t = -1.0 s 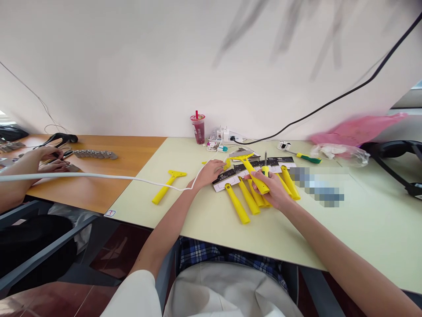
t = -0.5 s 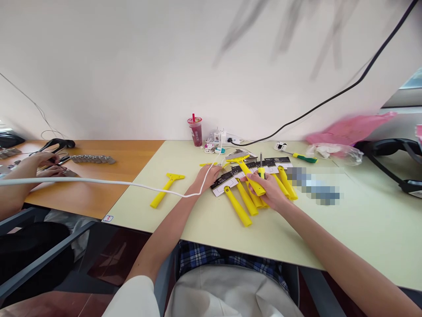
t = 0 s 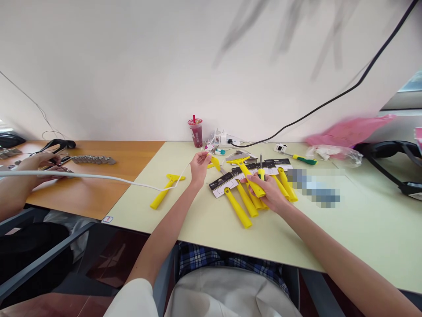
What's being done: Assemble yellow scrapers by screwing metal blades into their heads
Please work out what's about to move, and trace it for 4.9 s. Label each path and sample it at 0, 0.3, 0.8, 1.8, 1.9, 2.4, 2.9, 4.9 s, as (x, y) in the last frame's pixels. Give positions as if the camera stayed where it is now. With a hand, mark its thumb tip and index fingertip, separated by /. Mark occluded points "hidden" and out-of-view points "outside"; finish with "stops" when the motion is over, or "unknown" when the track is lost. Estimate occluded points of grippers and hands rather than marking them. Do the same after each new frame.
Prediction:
yellow scraper: (251, 179) (247, 180) (240, 190) (241, 191) (241, 191) (241, 188) (241, 188) (248, 198)
green and yellow screwdriver: (262, 172) (258, 174) (250, 181) stops
yellow scraper head plate: (216, 163) (215, 165) (218, 172) (223, 174) (223, 173) (225, 171) (224, 171) (230, 178)
left hand: (212, 154)/(208, 154) (214, 152)/(210, 154) (223, 162)/(220, 162) (230, 165)/(227, 166) (229, 163)/(227, 166) (229, 169)/(229, 163) (231, 166)/(233, 169) (237, 170)/(232, 174)
right hand: (245, 176)/(257, 182) (243, 179)/(254, 184) (238, 192)/(249, 191) (238, 190)/(249, 190) (238, 190)/(249, 191) (238, 186)/(251, 190) (237, 188)/(251, 190) (237, 189)/(242, 186)

